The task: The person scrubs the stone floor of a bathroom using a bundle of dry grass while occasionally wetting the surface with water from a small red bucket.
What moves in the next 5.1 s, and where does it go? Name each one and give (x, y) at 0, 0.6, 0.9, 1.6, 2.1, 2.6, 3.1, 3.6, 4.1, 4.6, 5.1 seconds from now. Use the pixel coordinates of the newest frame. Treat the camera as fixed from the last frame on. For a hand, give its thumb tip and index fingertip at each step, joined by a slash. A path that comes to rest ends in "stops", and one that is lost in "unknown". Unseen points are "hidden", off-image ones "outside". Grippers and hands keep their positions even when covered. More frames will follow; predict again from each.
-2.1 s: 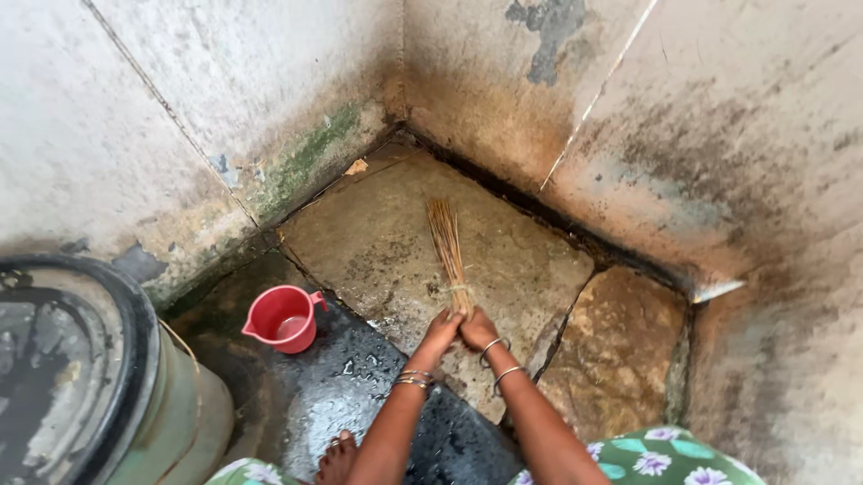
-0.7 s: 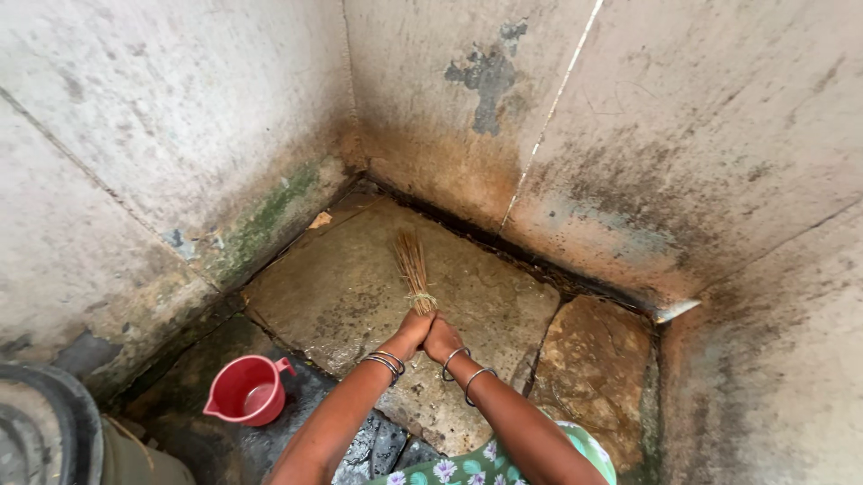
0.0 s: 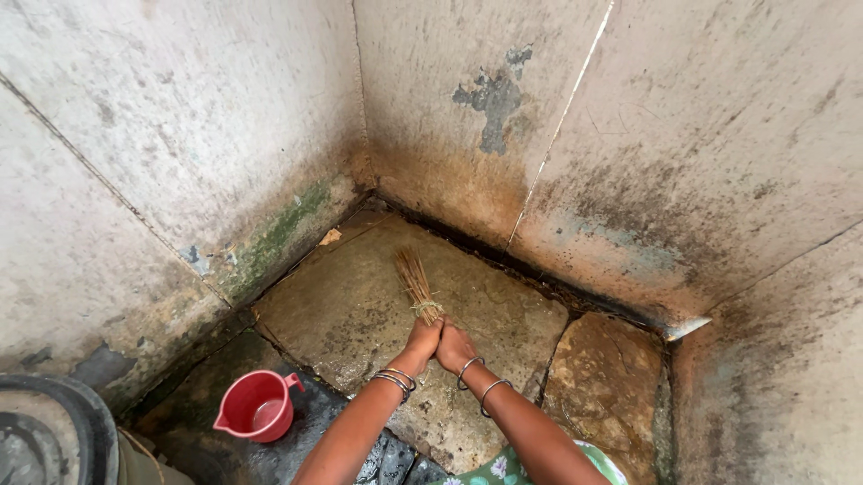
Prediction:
dry grass bundle broom: (418, 287) (414, 284) (413, 288) (413, 287) (414, 286) (416, 286) (388, 293) stops
left hand: (440, 317)/(439, 317) (438, 319)/(435, 315) (437, 321)/(437, 319) (436, 322)/(438, 321) (434, 322)/(433, 319) (435, 322)/(432, 319) (415, 328)/(411, 326) stops
right hand: (436, 330)/(444, 316) (435, 330)/(442, 319) (435, 333)/(441, 324) (432, 335)/(441, 326) (432, 336)/(441, 324) (431, 335)/(440, 324) (413, 340)/(419, 328) stops

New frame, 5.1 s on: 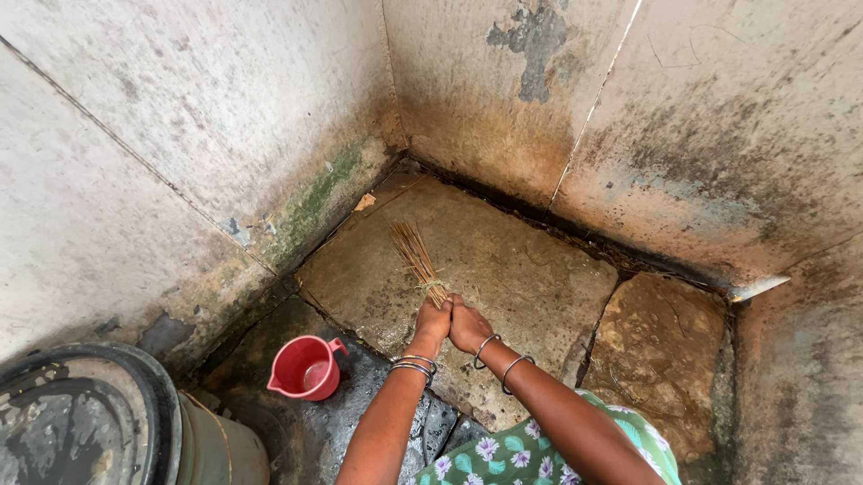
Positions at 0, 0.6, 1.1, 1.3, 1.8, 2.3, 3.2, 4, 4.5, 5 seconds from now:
dry grass bundle broom: (418, 261) (450, 256) (460, 256) (437, 256) (471, 249) (461, 253) (420, 261) (440, 256) (426, 266) (411, 298)
left hand: (449, 299)/(442, 294) (459, 301)/(461, 300) (467, 299)/(470, 293) (456, 296)/(455, 291) (470, 293)/(473, 290) (466, 292)/(467, 287) (457, 296)/(456, 297) (466, 293)/(466, 290) (467, 300)/(467, 302) (468, 336)/(454, 327)
right hand: (448, 313)/(453, 295) (457, 308)/(461, 306) (467, 307)/(476, 307) (454, 309)/(461, 299) (468, 300)/(478, 298) (463, 308)/(475, 298) (458, 310)/(461, 294) (463, 313)/(473, 297) (476, 308)/(480, 294) (461, 367)/(468, 351)

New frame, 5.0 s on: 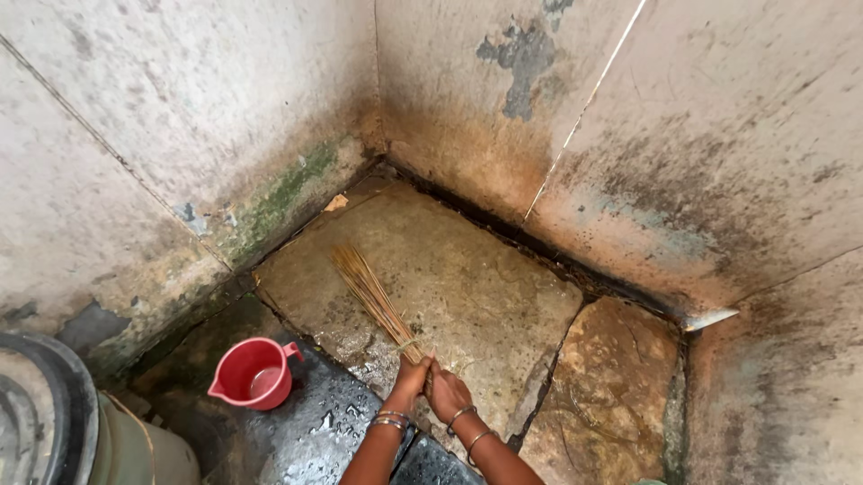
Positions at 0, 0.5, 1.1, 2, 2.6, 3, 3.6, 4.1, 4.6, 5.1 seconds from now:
dry grass bundle broom: (379, 304) (412, 297) (397, 308) (394, 315) (395, 310) (396, 307) (409, 295) (423, 297) stops
left hand: (435, 348)/(421, 338) (436, 360)/(425, 350) (432, 373)/(412, 368) (430, 381)/(406, 367) (410, 367)/(443, 356) (415, 368)/(443, 363) (421, 348)/(422, 346) (427, 356)/(417, 345) (421, 342)/(438, 343) (444, 360)/(425, 339)
right hand: (426, 380)/(434, 364) (414, 379)/(430, 365) (419, 369)/(420, 364) (420, 385)/(427, 369) (433, 375)/(443, 352) (431, 374)/(442, 352) (429, 359)/(434, 348) (424, 362)/(429, 355) (430, 363)/(439, 352) (439, 362)/(449, 351)

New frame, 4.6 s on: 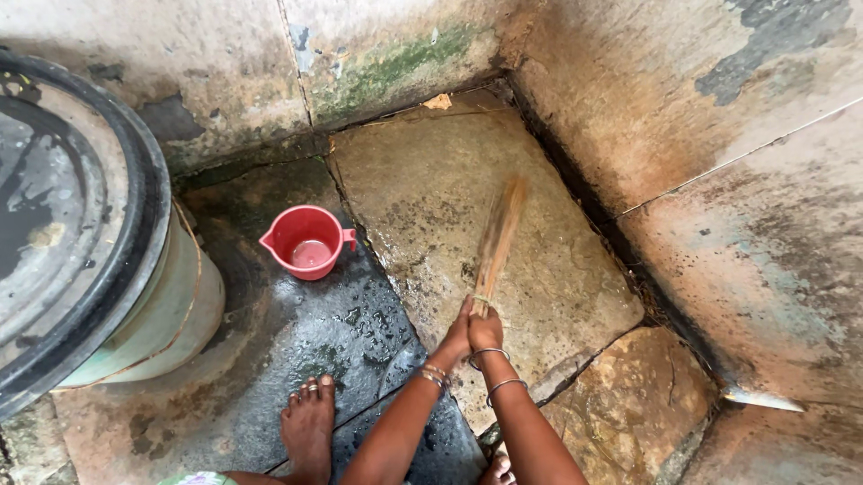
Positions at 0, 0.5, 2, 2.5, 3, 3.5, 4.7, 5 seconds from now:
dry grass bundle broom: (498, 247) (499, 248) (499, 252) (516, 260) (483, 235) (440, 238) (456, 232) (518, 255)
left hand: (477, 293)/(488, 299) (489, 320)/(477, 289) (487, 317)/(485, 319) (492, 311)/(487, 293) (491, 309)/(473, 286) (473, 311)/(457, 297) (486, 314)/(464, 293) (494, 299)/(495, 294)
right hand: (473, 315)/(484, 307) (482, 318)/(493, 311) (487, 331)/(497, 318) (487, 319)/(494, 312) (485, 310)/(491, 299) (475, 319)/(479, 301) (473, 313)/(481, 297) (487, 313)/(497, 309)

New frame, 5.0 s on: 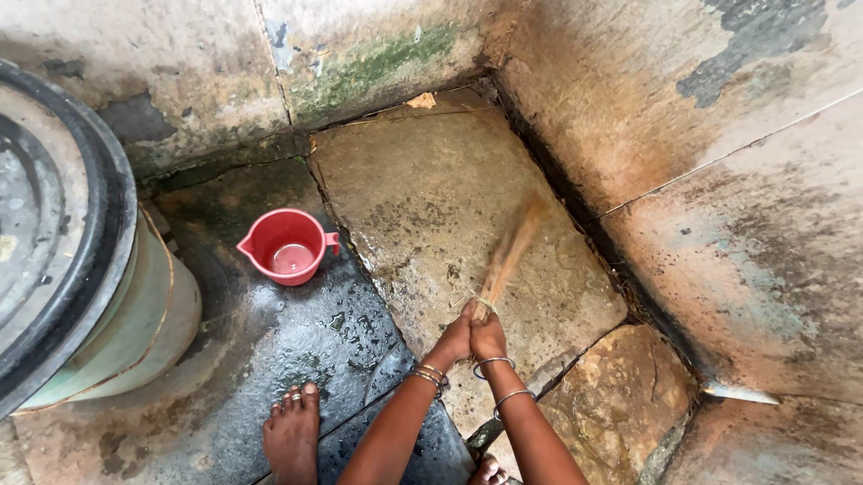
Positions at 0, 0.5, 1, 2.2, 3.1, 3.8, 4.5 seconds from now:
dry grass bundle broom: (506, 259) (500, 251) (473, 236) (459, 231) (471, 237) (478, 235) (432, 230)
left hand: (482, 304)/(483, 298) (480, 312)/(467, 291) (474, 306)/(460, 289) (470, 314)/(450, 287) (452, 309)/(438, 280) (464, 307)/(446, 281) (452, 314)/(431, 291)
right hand: (475, 318)/(484, 313) (475, 313)/(482, 304) (467, 313)/(474, 297) (460, 311)/(468, 295) (444, 303)/(454, 296) (448, 295)/(462, 295) (442, 313)/(451, 297)

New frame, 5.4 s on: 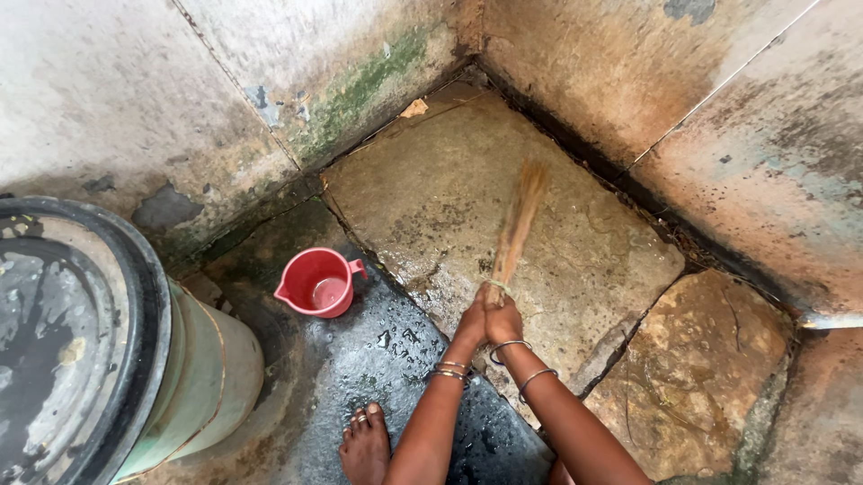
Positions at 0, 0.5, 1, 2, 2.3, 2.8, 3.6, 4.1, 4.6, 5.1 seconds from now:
dry grass bundle broom: (514, 233) (503, 228) (454, 228) (486, 227) (471, 230) (435, 240) (497, 223) (444, 227) (480, 219) (483, 210)
left hand: (491, 298)/(483, 285) (496, 300)/(483, 281) (475, 299)/(468, 290) (488, 302)/(470, 284) (490, 307)/(467, 285) (478, 317)/(451, 299) (489, 297)/(475, 270) (480, 295)/(459, 276) (460, 279)/(482, 296) (532, 266)/(521, 254)
right hand: (488, 299)/(499, 295) (490, 299)/(500, 294) (477, 305)/(483, 290) (478, 299)/(486, 291) (483, 308)/(489, 295) (471, 323)/(474, 302) (482, 293)/(490, 285) (474, 299)/(477, 287) (464, 289)/(478, 272) (499, 274)/(508, 252)

